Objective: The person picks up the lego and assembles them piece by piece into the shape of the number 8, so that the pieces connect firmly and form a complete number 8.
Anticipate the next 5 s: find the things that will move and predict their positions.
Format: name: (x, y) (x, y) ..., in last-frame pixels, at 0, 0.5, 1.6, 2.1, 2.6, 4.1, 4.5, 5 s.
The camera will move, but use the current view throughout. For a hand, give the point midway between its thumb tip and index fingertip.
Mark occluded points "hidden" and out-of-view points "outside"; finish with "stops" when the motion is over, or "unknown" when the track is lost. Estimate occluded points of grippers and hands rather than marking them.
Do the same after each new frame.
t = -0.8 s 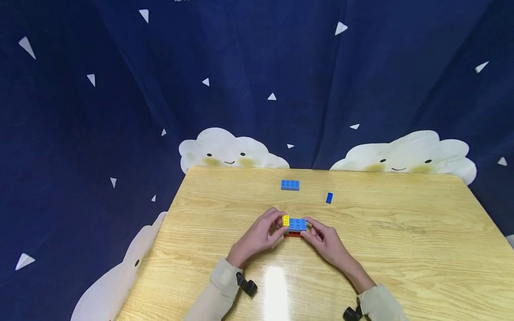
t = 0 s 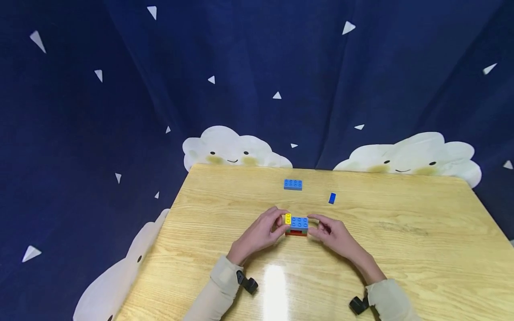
small dark blue lego brick: (333, 198) (333, 198) (332, 197) (331, 199) (330, 199) (321, 208) (314, 209) (307, 212)
right hand: (310, 223) (321, 214) (332, 199) (331, 199) (331, 200) (321, 209) (315, 210) (309, 214)

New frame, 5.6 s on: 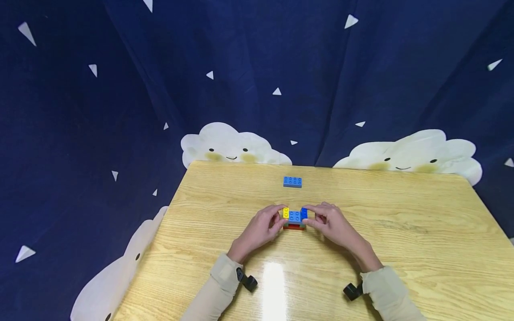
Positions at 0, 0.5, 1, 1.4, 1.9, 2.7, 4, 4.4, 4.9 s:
left hand: (289, 214) (289, 214) (289, 215) (289, 214) (289, 214) (281, 202) (286, 185) (288, 183) (291, 182)

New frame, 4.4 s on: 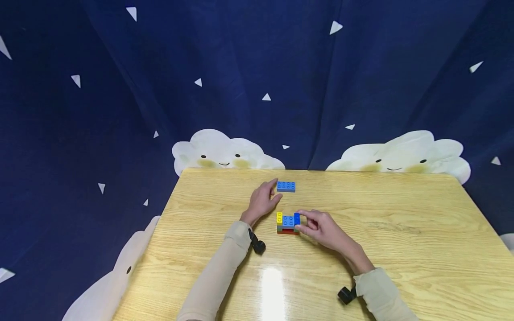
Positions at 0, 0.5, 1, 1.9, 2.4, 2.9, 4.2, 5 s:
light blue 2x4 lego brick: (286, 186) (286, 186) (285, 190) (277, 203) (275, 206) (276, 205) (288, 215) (288, 213)
left hand: (282, 187) (284, 186) (282, 190) (275, 204) (272, 208) (273, 206) (284, 214) (284, 213)

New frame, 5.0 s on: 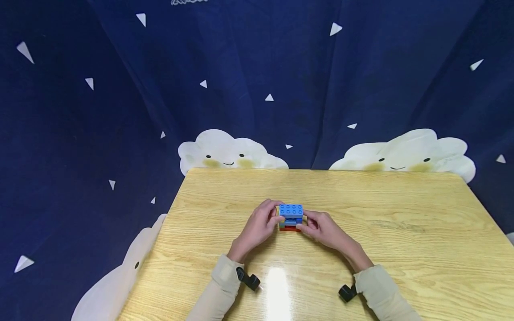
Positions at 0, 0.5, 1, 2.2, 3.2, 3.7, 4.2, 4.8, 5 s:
left hand: (287, 211) (286, 211) (285, 212) (285, 212) (285, 212) (283, 220) (284, 222) stops

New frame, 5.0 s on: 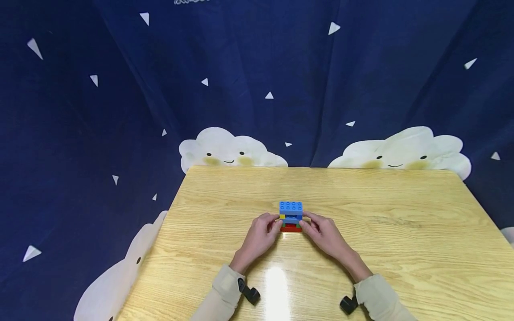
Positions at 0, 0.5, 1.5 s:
small dark blue lego brick: (300, 217) (299, 211) (297, 205)

